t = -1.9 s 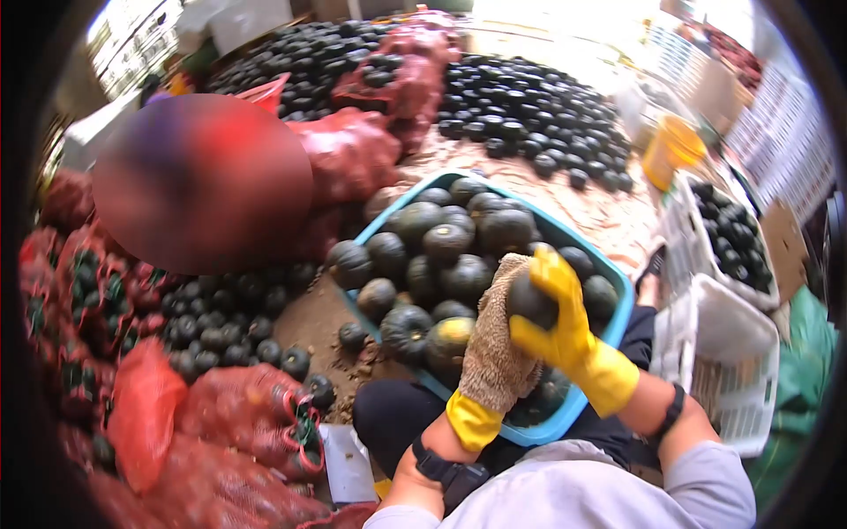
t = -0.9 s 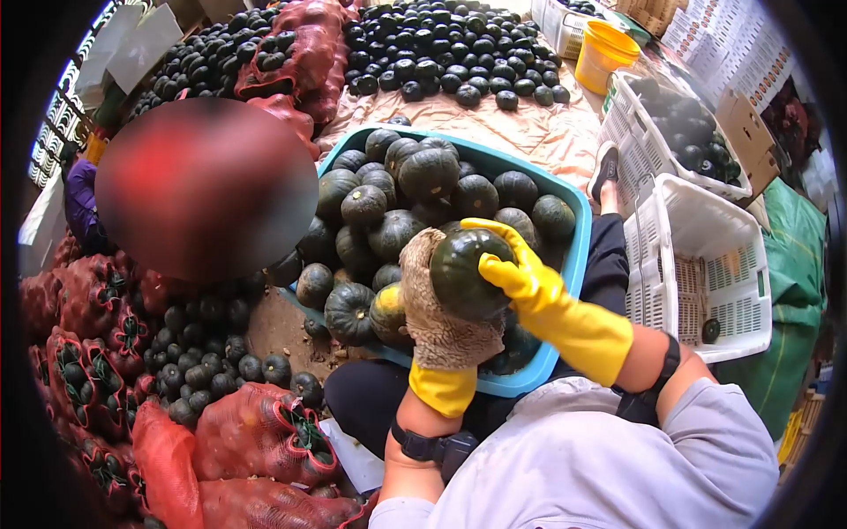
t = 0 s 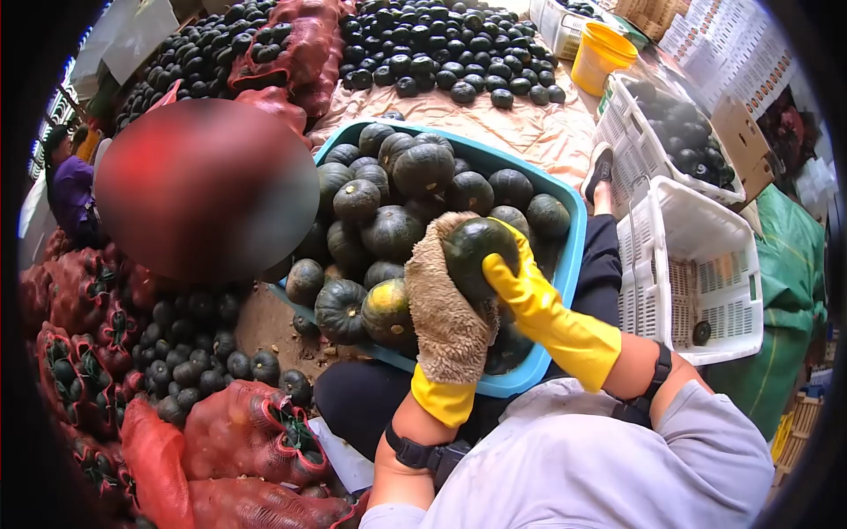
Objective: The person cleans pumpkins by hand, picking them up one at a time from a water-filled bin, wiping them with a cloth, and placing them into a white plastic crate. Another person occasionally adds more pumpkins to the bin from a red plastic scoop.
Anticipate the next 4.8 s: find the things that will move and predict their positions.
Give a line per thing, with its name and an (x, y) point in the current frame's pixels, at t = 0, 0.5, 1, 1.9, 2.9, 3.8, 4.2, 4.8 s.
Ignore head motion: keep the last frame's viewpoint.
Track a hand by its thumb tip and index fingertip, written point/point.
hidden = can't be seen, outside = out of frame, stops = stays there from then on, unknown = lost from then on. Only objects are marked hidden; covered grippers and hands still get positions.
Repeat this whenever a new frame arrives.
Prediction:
beige fluffy cloth: (446, 304) (433, 304) (444, 301) (444, 304) (443, 298) (430, 298) (414, 315) (463, 323)
dark green pumpkin: (480, 259) (484, 277) (478, 258) (506, 304) (506, 304) (500, 233) (495, 198) hidden
dull dark green pumpkin: hidden hidden hidden (554, 251) (541, 261) (480, 157) stops
left hand: (495, 285)/(454, 228) (489, 286)/(457, 233) (490, 269)/(464, 227) (419, 247)/(450, 232) (418, 238)/(446, 226) (417, 248)/(428, 229) (425, 271)/(419, 241) (503, 301)/(503, 282)
right hand: (481, 274)/(482, 226) (475, 308)/(486, 230) (466, 275)/(481, 225) (550, 271)/(558, 225) (539, 260)/(539, 233) (502, 290)/(483, 251) (482, 221)/(480, 173) (511, 352)/(487, 315)

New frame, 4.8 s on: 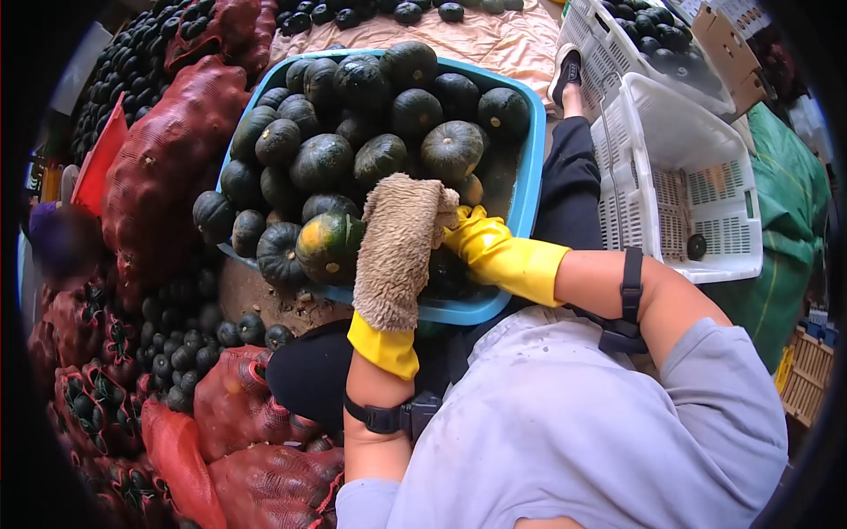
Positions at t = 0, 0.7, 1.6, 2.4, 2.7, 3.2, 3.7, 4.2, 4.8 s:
beige fluffy cloth: (397, 247) (446, 251) (426, 259) (403, 261) (386, 258) (393, 258) (400, 259) (407, 260) (399, 263)
glossy green pumpkin: (447, 266) (542, 169) (420, 151) (430, 212) (432, 228) (439, 231) (433, 210) (418, 200) (480, 227)
left hand: (440, 217)/(438, 194) (490, 239)/(482, 233) (452, 200)/(438, 171) (443, 210)/(411, 183) (447, 237)/(410, 188) (454, 232)/(423, 197) (430, 216)/(411, 184) (443, 206)/(398, 170) (425, 223)/(416, 200)
right hand: (476, 272)/(444, 234) (548, 161)/(532, 135) (395, 197)/(399, 140) (438, 202)/(433, 161) (438, 251)/(415, 193) (439, 247)/(428, 190) (431, 214)/(434, 174) (424, 192)/(431, 146) (498, 197)/(454, 214)

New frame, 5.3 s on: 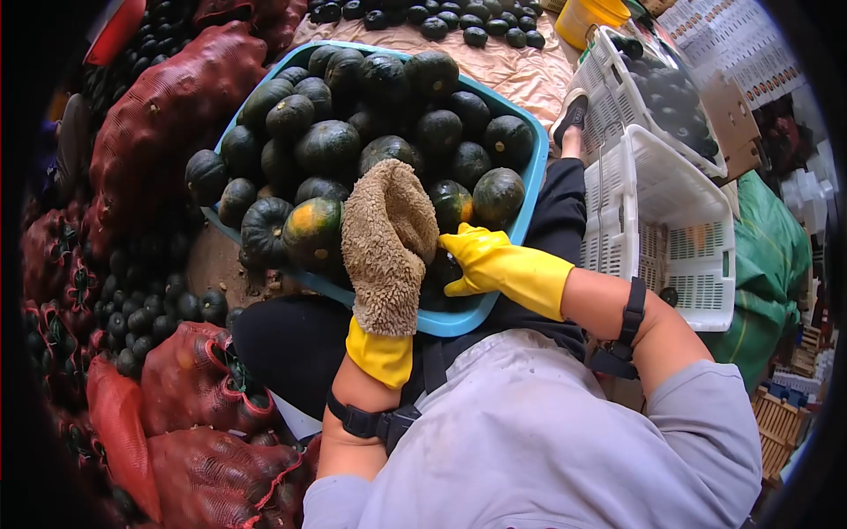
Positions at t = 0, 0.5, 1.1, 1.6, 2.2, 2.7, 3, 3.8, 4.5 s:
beige fluffy cloth: (388, 246) (388, 249) (394, 239) (420, 255) (403, 262) (394, 255) (399, 263) (399, 269) (387, 260)
small green pumpkin with orange patch: (449, 205) (449, 205) (431, 259) (440, 181) (431, 217) (440, 233) (431, 220) (425, 214) (469, 244)
left hand: (413, 204)/(398, 168) (419, 239)/(403, 175) (401, 205)/(407, 176) (450, 210)/(428, 161) (453, 232)/(428, 187) (443, 239)/(431, 196) (446, 232)/(427, 192) (441, 225)/(416, 189) (401, 214)/(407, 197)
right hand: (449, 288)/(444, 247) (459, 121)/(447, 96) (422, 254)/(416, 201) (411, 203)/(418, 165) (435, 222)/(439, 173) (429, 255)/(433, 197) (424, 239)/(432, 193) (427, 209)/(447, 175) (491, 218)/(448, 216)

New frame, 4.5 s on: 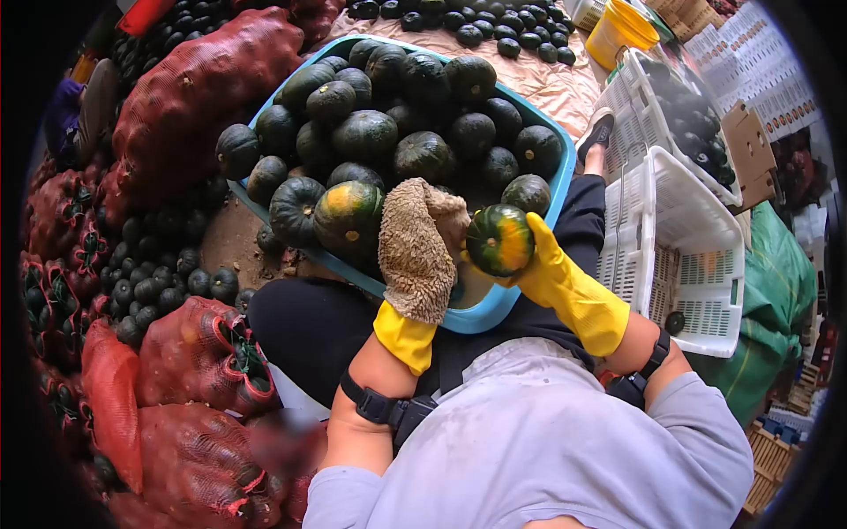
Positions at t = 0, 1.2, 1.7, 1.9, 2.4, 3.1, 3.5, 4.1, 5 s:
beige fluffy cloth: (418, 249) (434, 232) (442, 226) (444, 226) (439, 228) (431, 229) (437, 222) (431, 225) (428, 236)
small green pumpkin with orange patch: (499, 241) (477, 259) (486, 238) (544, 206) (715, 261) hidden hidden hidden hidden
mottled green pumpkin: (525, 196) (525, 196) (525, 196) (525, 196) (525, 196) (525, 196) (493, 214) (472, 229) (474, 202)
left hand: (438, 204)/(443, 189) (485, 203)/(476, 169) (493, 202)/(482, 168) (473, 196)/(468, 168) (451, 186)/(462, 166) (436, 182)/(455, 167) (464, 190)/(462, 164) (485, 221)/(482, 177) (481, 226)/(467, 171)
right hand: (522, 218)/(478, 214) (456, 255)/(451, 247) (482, 255)/(468, 220) (555, 199)/(541, 173) (533, 217)/(527, 185) (494, 206)/(491, 183) (485, 209)/(475, 189) (460, 227)/(474, 181) (480, 215)/(482, 162)

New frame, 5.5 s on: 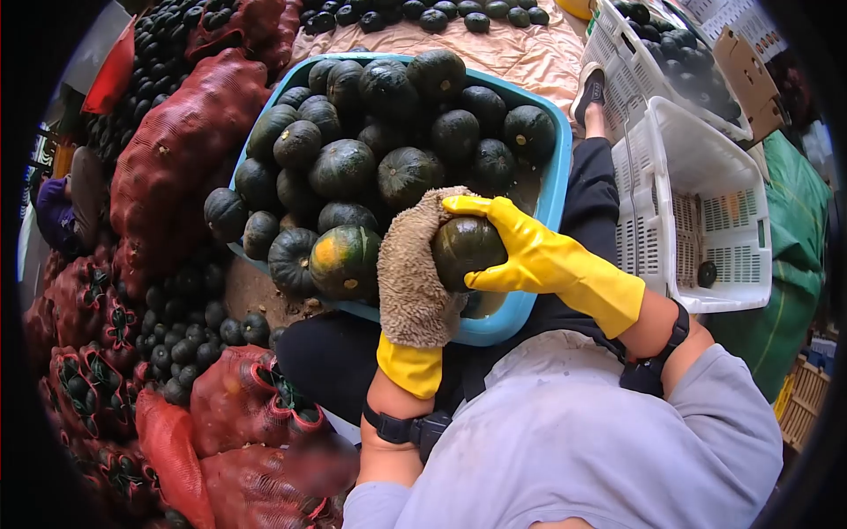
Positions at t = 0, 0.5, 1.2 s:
beige fluffy cloth: (414, 271) (412, 269) (438, 263)
mottled green pumpkin: (468, 253) (453, 261) (451, 212)
left hand: (477, 263)/(455, 200) (470, 244)/(451, 196) (477, 225)/(445, 175)
right hand: (468, 267)/(454, 197) (467, 258)/(455, 198) (458, 198)/(481, 152)

